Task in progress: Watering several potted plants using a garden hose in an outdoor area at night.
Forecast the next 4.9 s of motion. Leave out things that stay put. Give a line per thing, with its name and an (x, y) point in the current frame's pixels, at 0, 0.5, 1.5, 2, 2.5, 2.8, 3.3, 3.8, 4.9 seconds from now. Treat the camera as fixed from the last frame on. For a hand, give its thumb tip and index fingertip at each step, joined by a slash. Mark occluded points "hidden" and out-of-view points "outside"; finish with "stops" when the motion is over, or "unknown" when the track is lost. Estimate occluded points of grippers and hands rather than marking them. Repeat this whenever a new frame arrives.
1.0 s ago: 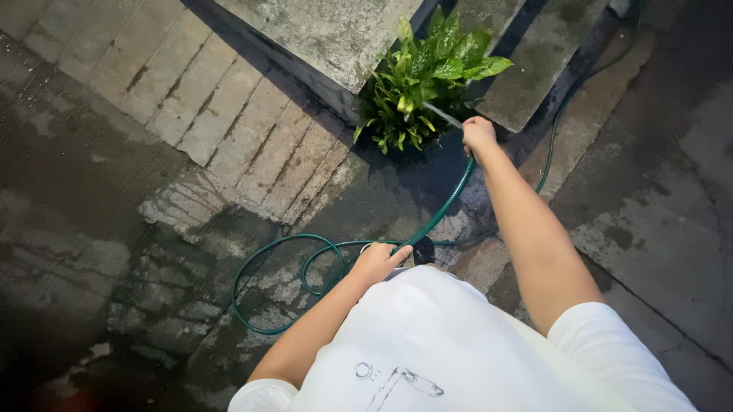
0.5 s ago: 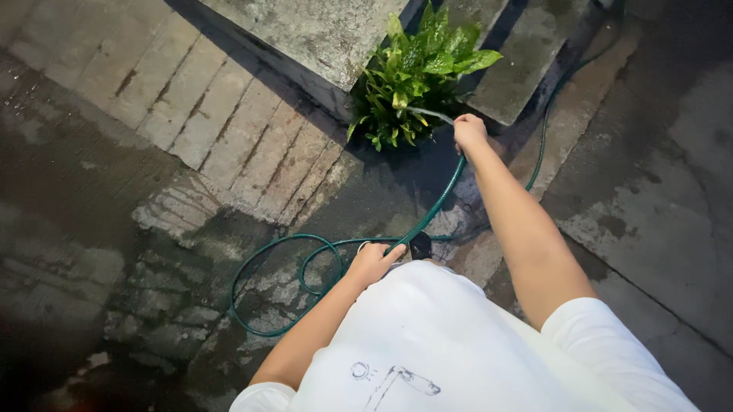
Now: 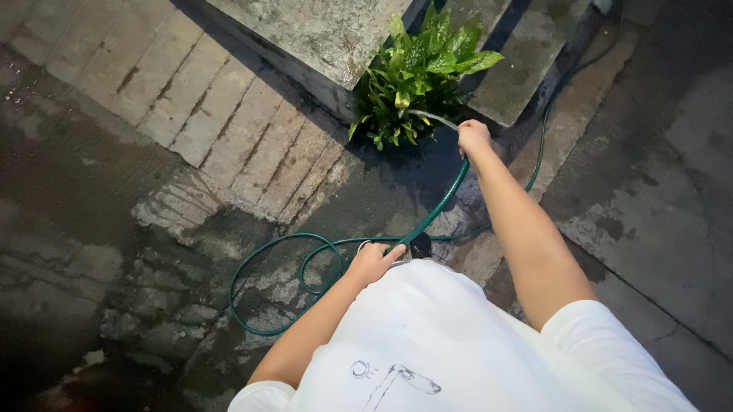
right hand: (463, 130)/(456, 129) (464, 130)/(457, 130) (447, 122)/(440, 121) (470, 138)/(464, 140) (471, 144)/(464, 146) (474, 140)/(469, 140) (467, 122)/(463, 120) (473, 134)/(468, 135) (467, 136)/(460, 135)

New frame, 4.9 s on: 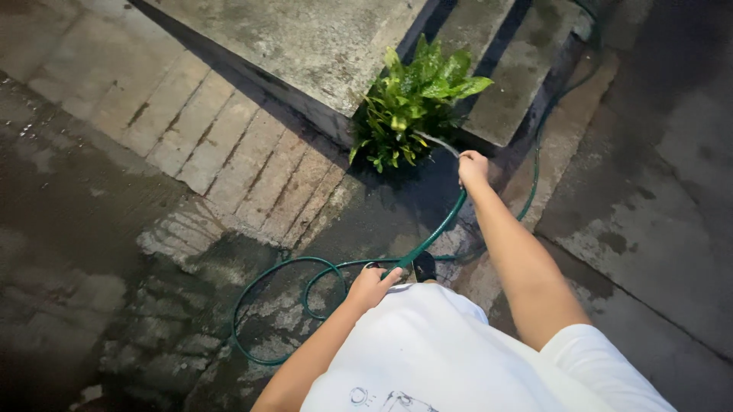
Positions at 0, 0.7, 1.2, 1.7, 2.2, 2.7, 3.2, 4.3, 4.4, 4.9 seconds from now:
green garden hose: (438, 232) (434, 231) (432, 231) (432, 229) (432, 228) (429, 223) (433, 233) (422, 223) (422, 222) (436, 229)
right hand: (464, 156)/(457, 155) (460, 149)/(456, 148) (451, 145)/(445, 146) (446, 147)/(440, 147) (446, 143)/(442, 144) (465, 134)/(462, 132) (471, 154)/(465, 155) (448, 127)/(445, 125) (453, 128)/(451, 125) (469, 143)/(469, 143)

